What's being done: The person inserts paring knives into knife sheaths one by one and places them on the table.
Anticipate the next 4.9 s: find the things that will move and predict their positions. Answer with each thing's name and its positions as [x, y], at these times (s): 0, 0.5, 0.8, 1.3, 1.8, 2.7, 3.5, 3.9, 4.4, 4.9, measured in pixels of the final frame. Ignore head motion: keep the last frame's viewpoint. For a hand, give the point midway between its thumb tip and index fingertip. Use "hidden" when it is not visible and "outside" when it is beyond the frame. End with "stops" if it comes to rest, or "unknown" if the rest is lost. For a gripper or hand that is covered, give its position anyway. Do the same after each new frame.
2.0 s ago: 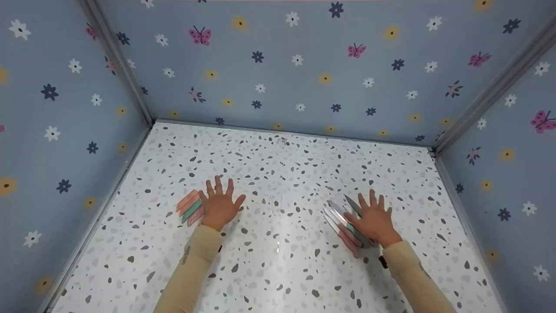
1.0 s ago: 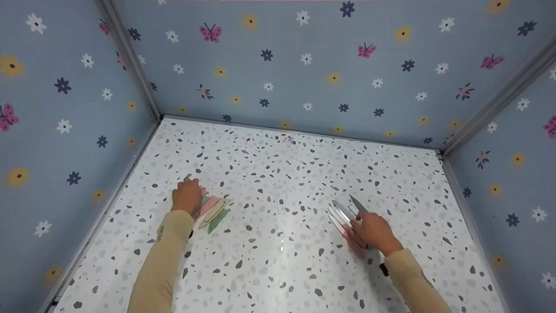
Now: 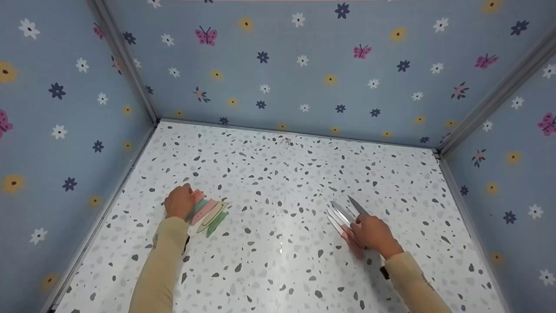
salmon pink knife sheath: [192, 194] [195, 190] [207, 191] [233, 199] [249, 205] [265, 203] [282, 209] [289, 210] [291, 214] [296, 216]
pink-handled paring knife: [342, 235] [342, 235] [342, 236] [341, 237] [340, 238] [338, 225] [332, 214] [328, 213] stops
left hand: [187, 189] [190, 185] [204, 186] [228, 195] [246, 200] [262, 201] [274, 207] [279, 208] [283, 211] [289, 213]
right hand: [348, 220] [341, 229] [340, 234] [339, 237] [337, 237] [332, 222] [328, 213] [325, 212] [321, 212] [323, 217]

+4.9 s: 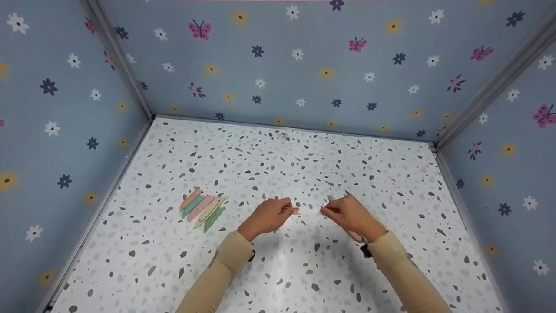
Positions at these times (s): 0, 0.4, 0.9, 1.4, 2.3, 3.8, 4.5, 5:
pink-handled paring knife: [323, 210] [320, 211] [319, 212] [316, 212] [314, 213] stops
right hand: [319, 211] [316, 211] [315, 212] [313, 212] [312, 213] [311, 215] [310, 214] [307, 216]

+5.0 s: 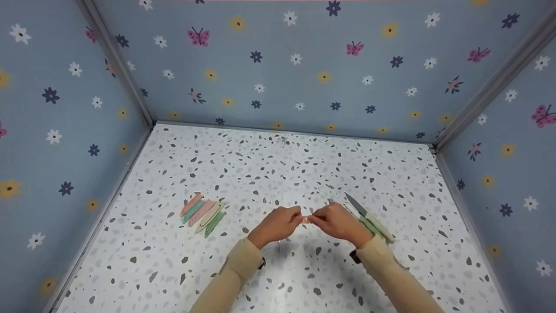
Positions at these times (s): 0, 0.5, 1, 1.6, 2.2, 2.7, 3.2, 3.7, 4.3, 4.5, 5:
salmon pink knife sheath: [301, 219] [300, 218] [290, 215] [288, 196] [287, 183] [288, 175] [288, 171] stops
pink-handled paring knife: [311, 219] [310, 219] [302, 216] [305, 200] [300, 189] [298, 183] [294, 182] [288, 180] stops
left hand: [294, 216] [293, 215] [281, 212] [254, 208] [233, 218] [232, 219] [229, 221] [232, 222] [229, 219] [221, 211] [209, 204]
right hand: [307, 219] [304, 219] [298, 215] [300, 200] [296, 187] [295, 182] [289, 184] [282, 181] [282, 183] [288, 190] [305, 207]

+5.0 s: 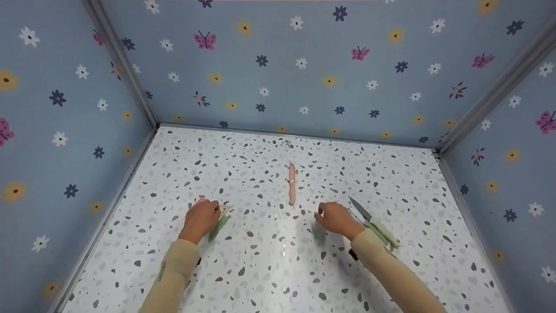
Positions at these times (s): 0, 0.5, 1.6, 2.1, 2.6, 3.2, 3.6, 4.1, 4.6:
salmon pink knife sheath: [200, 201] [200, 201] [200, 201] [198, 201] [204, 197] [219, 199] [232, 202] [246, 205] [261, 211]
left hand: [214, 207] [202, 197] [190, 198] [189, 196] [196, 193] [212, 194] [224, 197] [237, 201] [255, 208]
right hand: [310, 211] [324, 220] [338, 219] [341, 221] [343, 227] [344, 229] [341, 231] [338, 233] [336, 222]

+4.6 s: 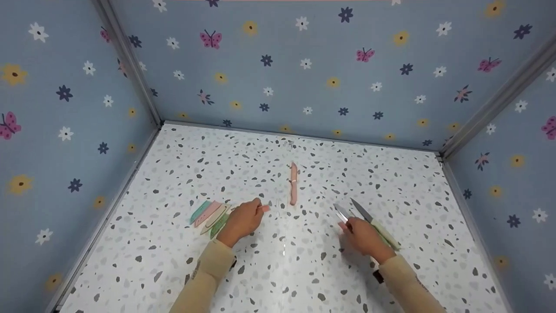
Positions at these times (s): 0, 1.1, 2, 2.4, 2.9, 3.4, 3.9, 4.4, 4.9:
salmon pink knife sheath: [262, 210] [282, 214] [290, 217] [292, 220] [292, 220] [294, 221] [295, 222] stops
pink-handled paring knife: [341, 225] [333, 217] [326, 222] [326, 224] [324, 224] [322, 224] [319, 224] stops
left hand: [256, 206] [276, 211] [284, 215] [286, 216] [288, 218] [291, 218] stops
right hand: [336, 224] [328, 219] [321, 222] [319, 223] [316, 224] [314, 222] stops

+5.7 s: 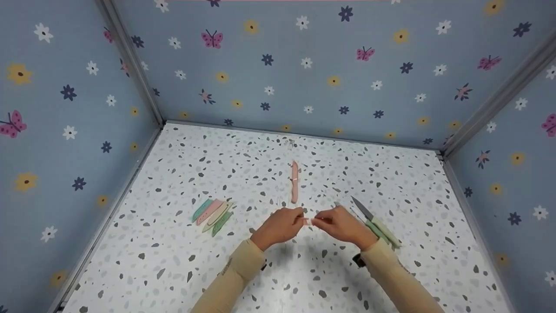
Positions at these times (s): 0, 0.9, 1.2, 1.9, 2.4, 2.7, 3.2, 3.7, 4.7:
salmon pink knife sheath: [303, 221] [299, 220] [299, 215] [312, 192] [313, 187] [310, 184] [308, 177] stops
pink-handled paring knife: [314, 222] [313, 221] [317, 217] [327, 200] [324, 195] [319, 192] [313, 188] [309, 185] [307, 187]
left hand: [297, 217] [287, 216] [278, 212] [245, 211] [236, 214] stops
right hand: [309, 221] [306, 220] [311, 214] [322, 198] [318, 192] [314, 190] [307, 185] [303, 183] [306, 192]

